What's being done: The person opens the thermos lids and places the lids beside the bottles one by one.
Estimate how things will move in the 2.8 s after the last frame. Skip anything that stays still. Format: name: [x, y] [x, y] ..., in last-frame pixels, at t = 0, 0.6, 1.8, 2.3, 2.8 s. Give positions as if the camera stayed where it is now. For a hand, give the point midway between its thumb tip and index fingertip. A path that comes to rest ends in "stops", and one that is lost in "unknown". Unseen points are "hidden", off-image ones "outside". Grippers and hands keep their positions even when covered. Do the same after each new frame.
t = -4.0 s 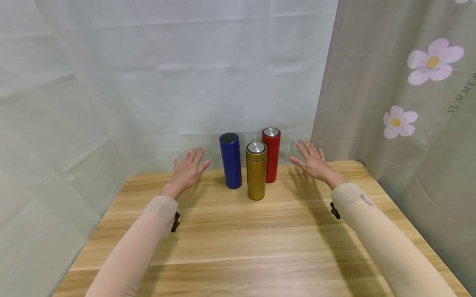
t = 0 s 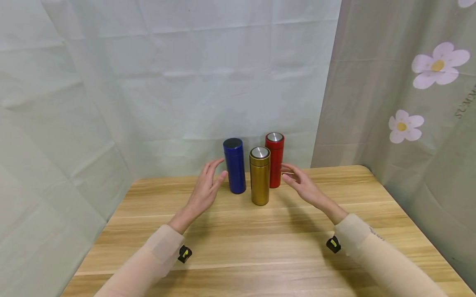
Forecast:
left hand: [216, 165] [223, 168] [235, 167] [238, 167] [240, 166]
right hand: [274, 171] [273, 171] [274, 166] [273, 163] [271, 156]

